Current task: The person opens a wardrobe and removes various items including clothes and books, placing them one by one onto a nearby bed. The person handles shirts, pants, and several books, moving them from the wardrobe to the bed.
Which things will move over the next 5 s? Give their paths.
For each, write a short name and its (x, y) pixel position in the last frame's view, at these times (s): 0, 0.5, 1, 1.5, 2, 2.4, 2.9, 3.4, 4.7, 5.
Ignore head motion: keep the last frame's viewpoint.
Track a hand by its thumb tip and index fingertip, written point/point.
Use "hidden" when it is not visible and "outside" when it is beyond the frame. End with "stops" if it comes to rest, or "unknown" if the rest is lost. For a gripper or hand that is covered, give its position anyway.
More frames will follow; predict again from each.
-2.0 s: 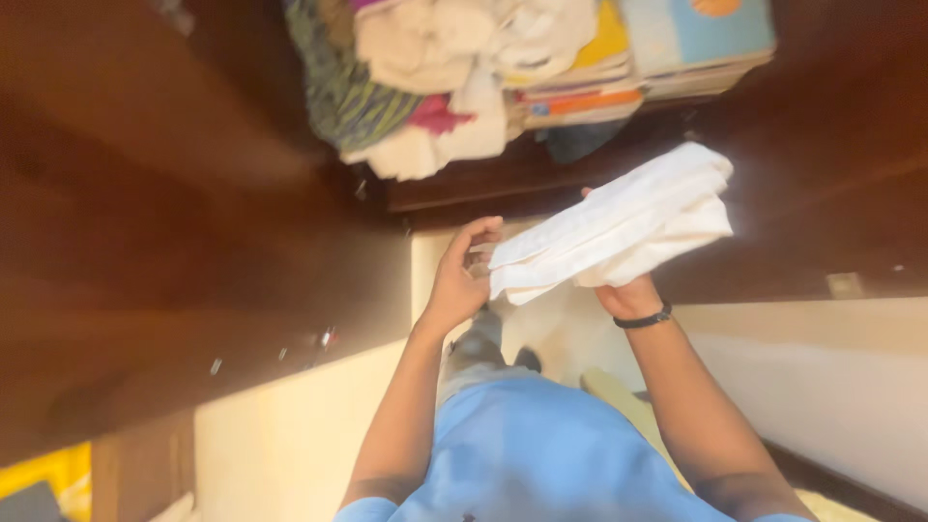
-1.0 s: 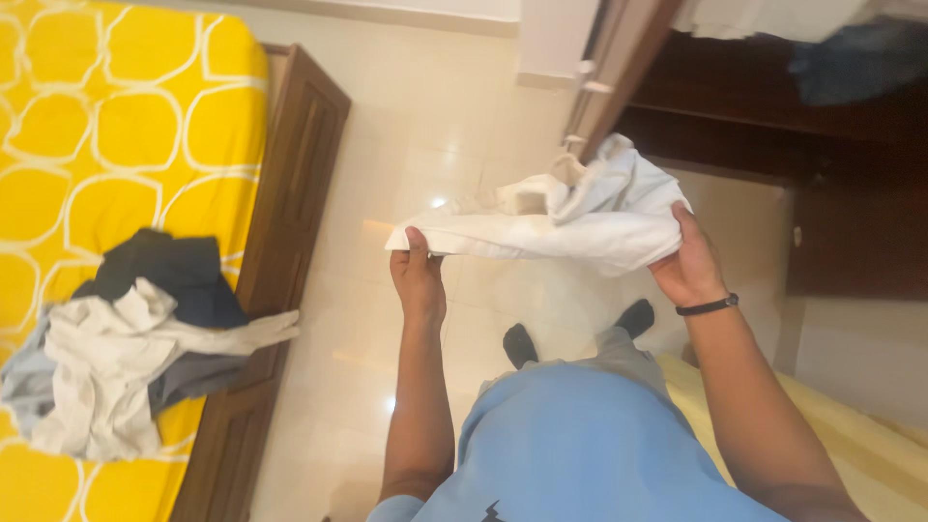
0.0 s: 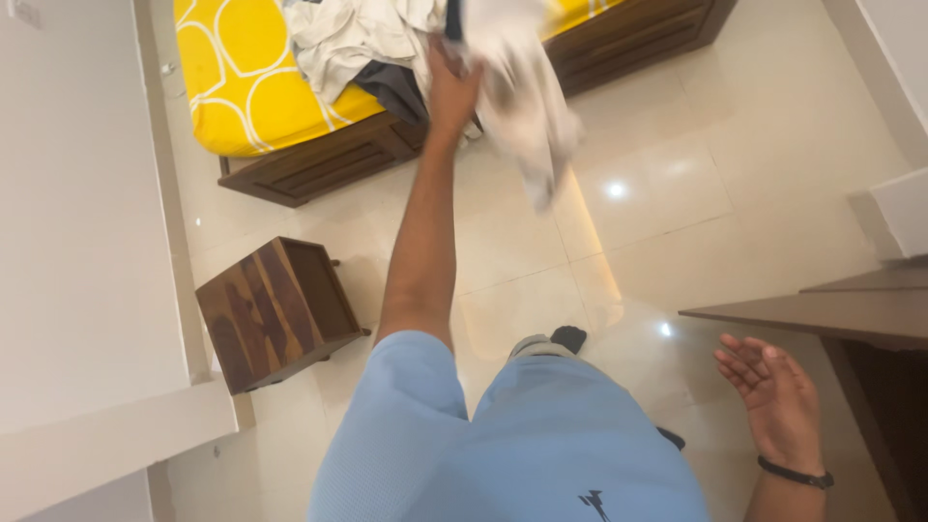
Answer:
white garment: (515, 87) outside stops
left hand: (499, 86)/(468, 61) (612, 354)/(615, 332) (673, 323)/(673, 308) (831, 389)/(840, 375) outside outside outside unknown
right hand: (769, 351)/(744, 345) (765, 358)/(744, 350) (823, 365)/(799, 356) outside outside outside outside outside outside outside

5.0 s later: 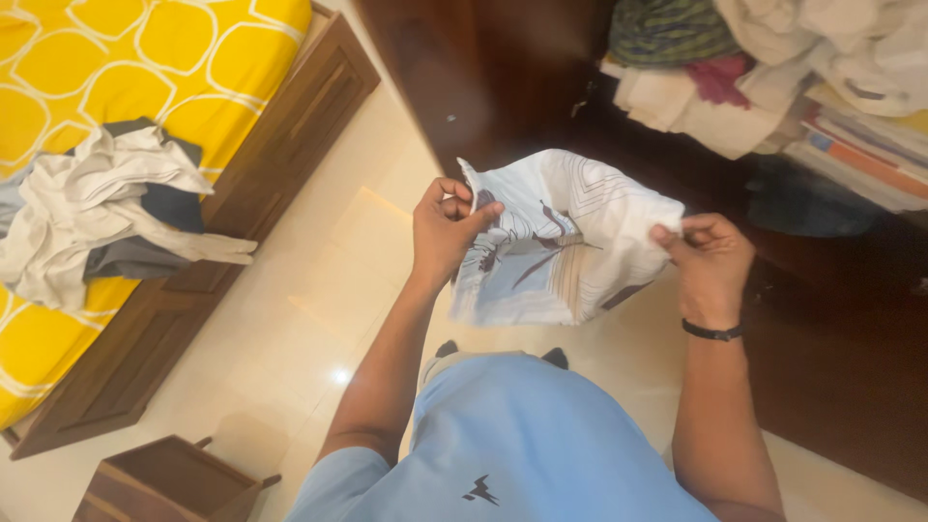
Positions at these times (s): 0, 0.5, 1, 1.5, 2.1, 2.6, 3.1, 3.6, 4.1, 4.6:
white patterned cloth: (558, 244) (374, 310) (328, 269) (168, 173) (101, 153) (37, 134) stops
left hand: (498, 206)/(472, 197) (402, 273)/(400, 260) (383, 321)/(382, 288) (195, 165)/(179, 163) (423, 348)/(429, 338) (433, 321)/(438, 314) (507, 274)/(496, 236) (692, 272)/(686, 233) (876, 239)/(886, 230) outside
right hand: (656, 230)/(677, 224) (444, 261)/(460, 269) (375, 317)/(398, 309) (405, 324)/(407, 312) (394, 311)/(395, 301) (435, 302)/(437, 292) (546, 258)/(575, 205) (783, 303)/(838, 283) outside outside

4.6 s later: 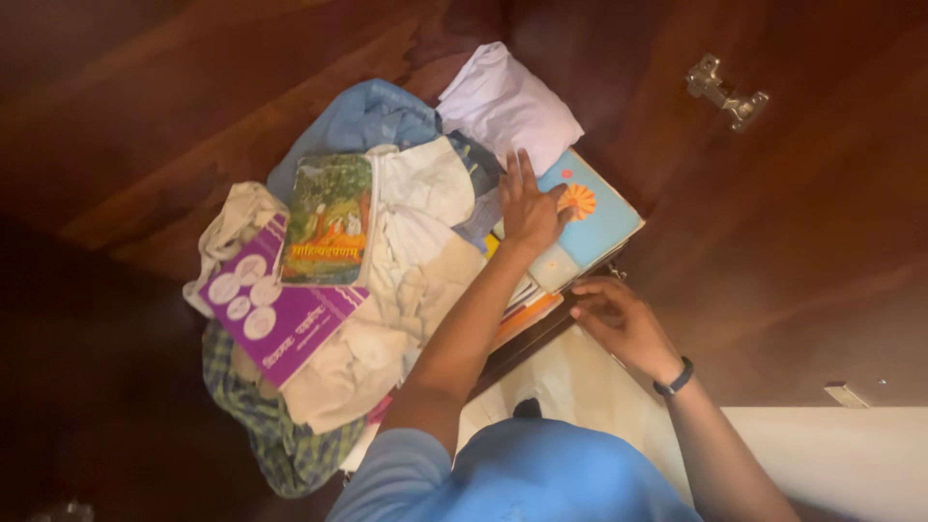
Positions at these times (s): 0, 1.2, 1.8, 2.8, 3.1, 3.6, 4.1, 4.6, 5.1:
lavender shirt: (508, 104) (548, 253) (572, 517) outside outside outside stops
left hand: (575, 210)/(563, 184) (523, 381)/(494, 327) outside outside outside outside outside outside (465, 422)/(463, 410)
right hand: (577, 316)/(576, 290) (638, 311)/(626, 294) (596, 439)/(574, 426) outside outside outside outside outside (531, 396)/(522, 397)

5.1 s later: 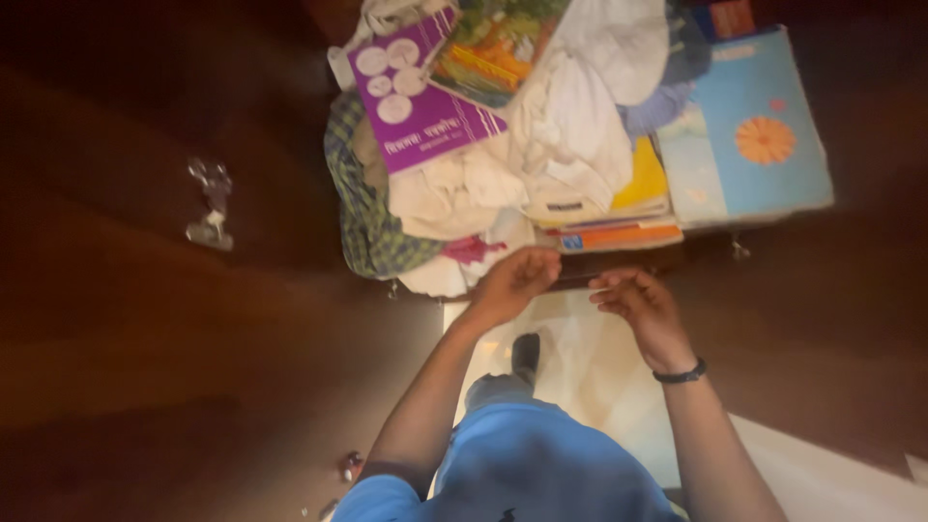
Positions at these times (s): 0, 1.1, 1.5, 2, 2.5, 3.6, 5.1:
green illustrated book: (496, 43) (522, 37) (586, 101) (581, 264) (510, 410) outside outside
left hand: (553, 273)/(554, 264) (480, 73)/(464, 34) (493, 155)/(480, 112) (515, 320)/(513, 289) (467, 488)/(463, 449) outside outside
right hand: (621, 283)/(611, 281) (563, 118)/(555, 113) (576, 146)/(573, 116) (595, 286)/(578, 264) (529, 438)/(514, 401) outside outside

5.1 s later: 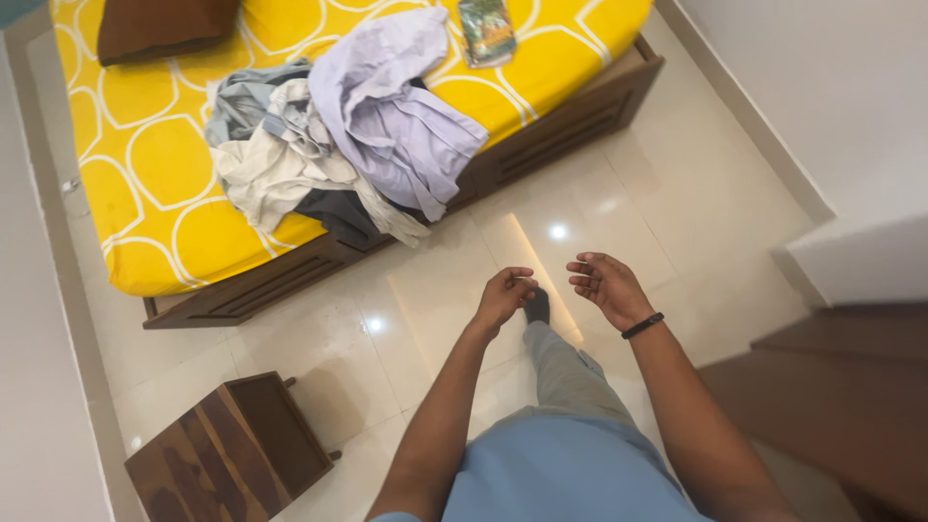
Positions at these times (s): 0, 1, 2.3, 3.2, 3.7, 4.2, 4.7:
purple book: hidden hidden outside outside outside outside (737, 401)
left hand: (529, 281)/(531, 275) (739, 468)/(732, 456) outside outside outside outside (640, 405)/(633, 368)
right hand: (592, 258)/(581, 260) (785, 466)/(768, 477) outside outside outside outside (750, 403)/(757, 373)

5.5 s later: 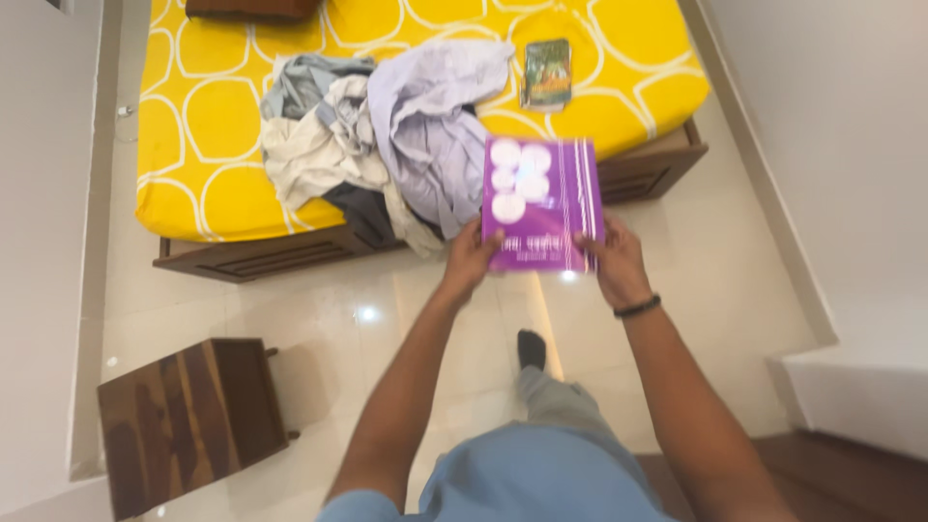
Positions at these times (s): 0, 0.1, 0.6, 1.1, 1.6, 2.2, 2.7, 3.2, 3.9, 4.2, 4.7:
purple book: (541, 204) (541, 137) (513, 127) (513, 127) (513, 127) (513, 127) (513, 127) hidden hidden hidden hidden
left hand: (502, 230)/(499, 215) (495, 172)/(482, 157) (516, 342)/(516, 338) (583, 359)/(584, 352) (789, 460)/(798, 424) outside outside outside outside outside outside
right hand: (576, 237)/(583, 209) (585, 173)/(603, 146) (584, 297)/(577, 300) (635, 347)/(624, 344) (828, 508)/(824, 485) outside outside outside outside outside outside

